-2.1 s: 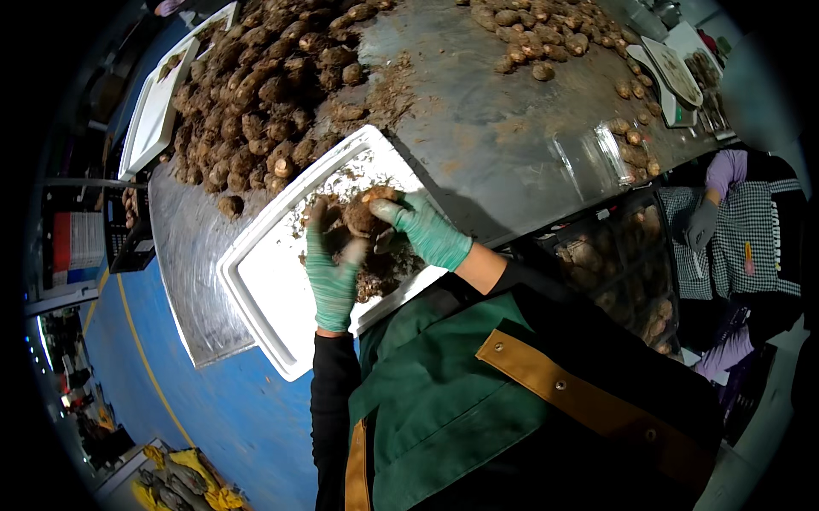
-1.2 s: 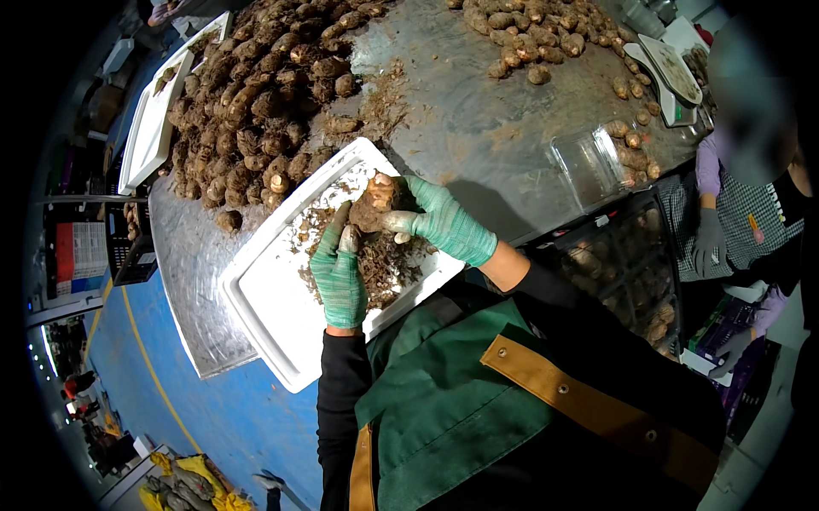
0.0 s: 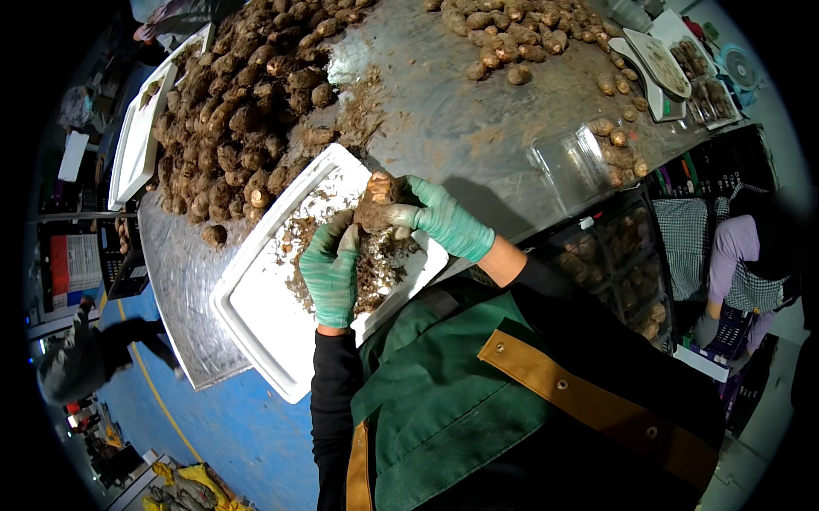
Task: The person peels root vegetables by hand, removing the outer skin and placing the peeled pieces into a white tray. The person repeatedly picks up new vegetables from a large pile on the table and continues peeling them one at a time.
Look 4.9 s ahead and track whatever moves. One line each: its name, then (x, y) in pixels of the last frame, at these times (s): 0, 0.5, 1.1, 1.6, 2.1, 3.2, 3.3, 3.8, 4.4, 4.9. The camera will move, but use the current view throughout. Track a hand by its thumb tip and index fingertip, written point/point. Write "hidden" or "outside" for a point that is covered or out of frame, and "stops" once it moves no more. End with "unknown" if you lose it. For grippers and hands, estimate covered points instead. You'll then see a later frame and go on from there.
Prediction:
brown taro root: (375, 203) (379, 214) (507, 91) stops
brown taro root: (320, 135) (320, 135) (320, 135) (306, 134) (287, 265) (302, 291) (305, 292) (307, 294) (304, 273) (298, 271)
left hand: (352, 229)/(350, 215) (350, 223)/(351, 214) (299, 276)/(307, 270) (276, 320)/(284, 313) (294, 265)/(280, 242) (291, 277)/(296, 268) (294, 278)/(300, 267) (303, 270)/(314, 266) (301, 273)/(302, 270) (288, 275)/(292, 271)
right hand: (391, 213)/(380, 192) (379, 238)/(384, 193) (458, 97)/(450, 103) (315, 138)/(327, 125) (324, 256)/(301, 234) (338, 283)/(317, 264) (341, 282)/(317, 266) (337, 283)/(319, 265) (325, 284)/(322, 247) (330, 259)/(321, 255)

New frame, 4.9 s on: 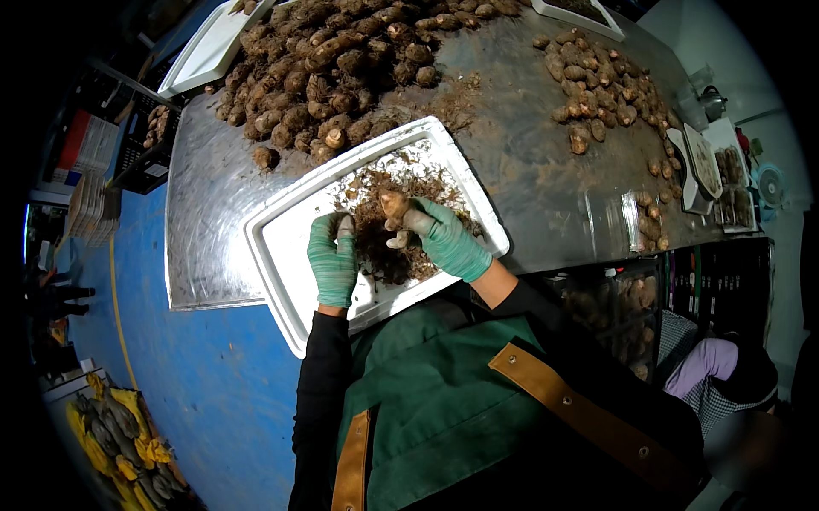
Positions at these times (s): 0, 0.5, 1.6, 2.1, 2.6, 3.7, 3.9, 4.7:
brown taro root: (394, 207) (389, 215) (401, 212) (401, 219) (428, 216) (439, 196) (495, 169) hidden
left hand: (348, 217)/(350, 216) (367, 207)/(368, 207) (378, 219)/(375, 204) (385, 216)/(378, 203) (397, 220)/(390, 204) (392, 186)/(396, 196) (359, 215)/(359, 223) (342, 254)/(338, 248)
right hand: (408, 215)/(392, 210) (411, 211)/(389, 218) (404, 217)/(390, 207) (398, 240)/(396, 187) (421, 234)/(416, 185) (451, 202)/(442, 189) (499, 168)/(489, 167) (345, 139)/(342, 128)

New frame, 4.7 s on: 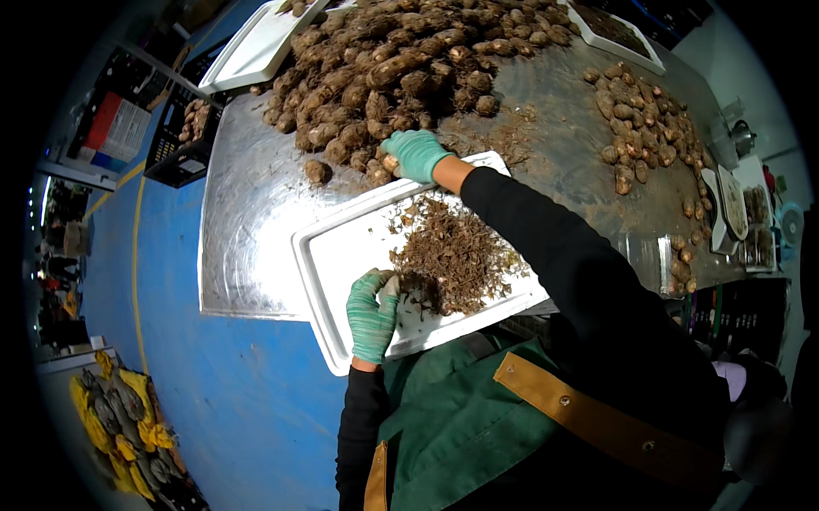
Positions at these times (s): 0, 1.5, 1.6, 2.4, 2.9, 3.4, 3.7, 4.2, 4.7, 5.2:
brown taro root: (392, 161) (460, 257) (457, 258) (443, 262) (442, 265) (440, 266) (450, 270) (452, 252) (440, 251) (437, 257)
left hand: (396, 282)/(391, 276) (434, 244)/(442, 231) (432, 243)/(441, 232) (416, 228)/(427, 216) (414, 232)/(425, 224) (417, 234)/(432, 236) (428, 241)/(432, 236) (426, 244)/(422, 235) (415, 241)/(414, 243) (427, 259)/(426, 238)
right hand: (399, 161)/(396, 150) (467, 244)/(441, 248) (465, 246)/(440, 251) (454, 252)/(435, 262) (441, 277)/(442, 250) (436, 284)/(448, 245) (440, 286)/(449, 245) (451, 270)/(455, 233) (446, 274)/(447, 237) (445, 261)/(442, 244)

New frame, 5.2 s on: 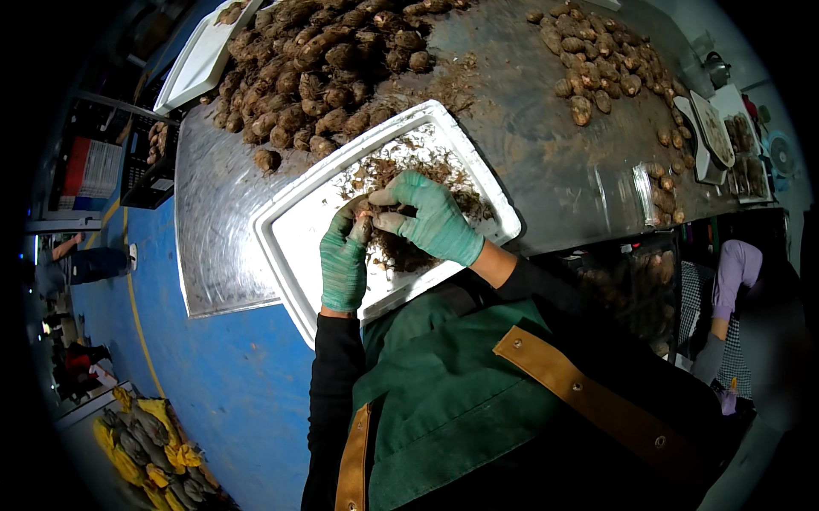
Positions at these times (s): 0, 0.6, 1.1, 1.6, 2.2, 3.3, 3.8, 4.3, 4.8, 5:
brown taro root: (369, 213) (373, 203) (389, 214) (387, 214) (374, 206) (413, 187) (478, 143) hidden hidden hidden
brown taro root: (380, 115) (380, 115) (380, 115) (380, 115) (380, 115) (380, 115) (380, 115) (380, 115) (381, 108) (352, 123)
left hand: (364, 219)/(366, 199) (371, 216)/(358, 189) (381, 215)/(378, 201) (387, 217)/(380, 194) (380, 216)/(368, 196) (372, 202)/(370, 201) (358, 212)/(362, 209) (355, 229)/(360, 226) (361, 234)/(356, 231) (347, 214)/(340, 202)
right hand: (382, 217)/(377, 200) (381, 214)/(377, 183) (386, 235)/(385, 202) (399, 229)/(388, 192) (408, 194)/(401, 188) (424, 200)/(411, 172) (479, 134)/(481, 147) (460, 61)/(456, 63) (382, 112)/(394, 98) (367, 120)/(363, 120)

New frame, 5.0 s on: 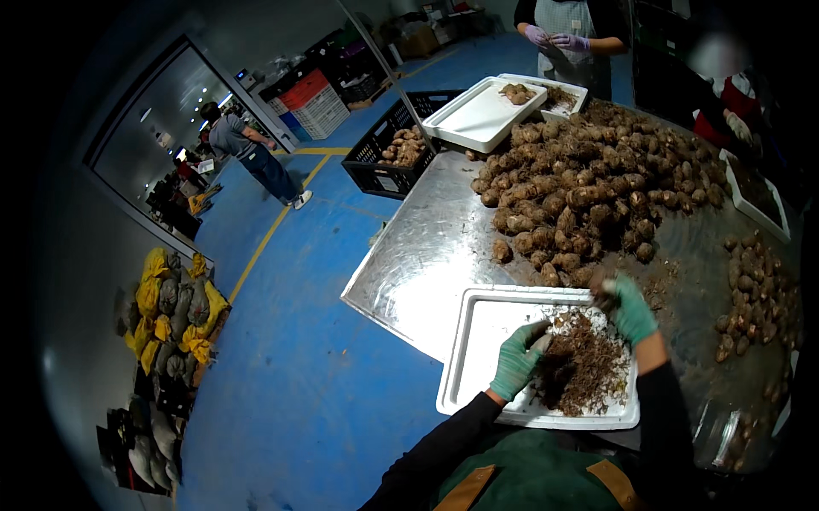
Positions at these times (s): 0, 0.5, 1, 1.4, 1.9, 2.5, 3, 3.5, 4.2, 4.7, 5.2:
brown taro root: (604, 289) (590, 350) (586, 356) (601, 358) (595, 359) (596, 354) (588, 368) (596, 360) (592, 357) (588, 359) (585, 361)
left hand: (549, 340)/(548, 327) (574, 341)/(574, 333) (561, 341)/(561, 336) (520, 324)/(527, 327) (573, 358)/(564, 359) (554, 344)/(556, 351) (569, 342)/(565, 351) (580, 359)/(580, 327) (571, 350)/(571, 346) (577, 352)/(573, 345) (579, 352)/(572, 345)
right hand: (605, 286)/(600, 282) (586, 358)/(596, 340) (567, 361)/(586, 340) (593, 365)/(596, 346) (581, 359)/(592, 345) (600, 355)/(592, 344) (586, 361)/(579, 357) (580, 368)/(595, 335) (576, 371)/(589, 338) (583, 366)/(593, 343) (580, 373)/(590, 347)

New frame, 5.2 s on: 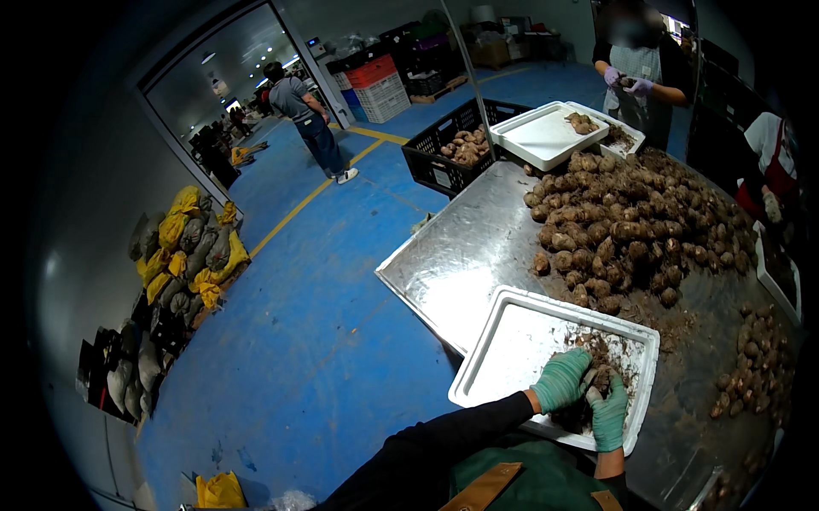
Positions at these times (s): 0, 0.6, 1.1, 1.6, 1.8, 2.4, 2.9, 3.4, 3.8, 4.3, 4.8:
brown taro root: (599, 377) (594, 373) (590, 377) (595, 382) (591, 380) (586, 381) (581, 375) (583, 375) (586, 383) (588, 379) (605, 385)
left hand: (591, 371)/(586, 363) (592, 373)/(598, 356) (561, 338)/(563, 350) (596, 380)/(600, 371) (591, 368)/(591, 366) (580, 383)/(583, 371) (561, 358)/(569, 363) (569, 355)/(571, 358) (577, 361)/(578, 356) (578, 348)/(582, 349) (584, 358)/(582, 355)
right hand: (589, 391)/(602, 368) (614, 377)/(605, 369) (599, 389)/(599, 370) (586, 392)/(595, 376) (584, 389)/(595, 377) (604, 378)/(603, 372) (579, 397)/(584, 398) (579, 390)/(596, 364) (581, 396)/(594, 371) (601, 385)/(595, 376) (606, 391)/(609, 383)

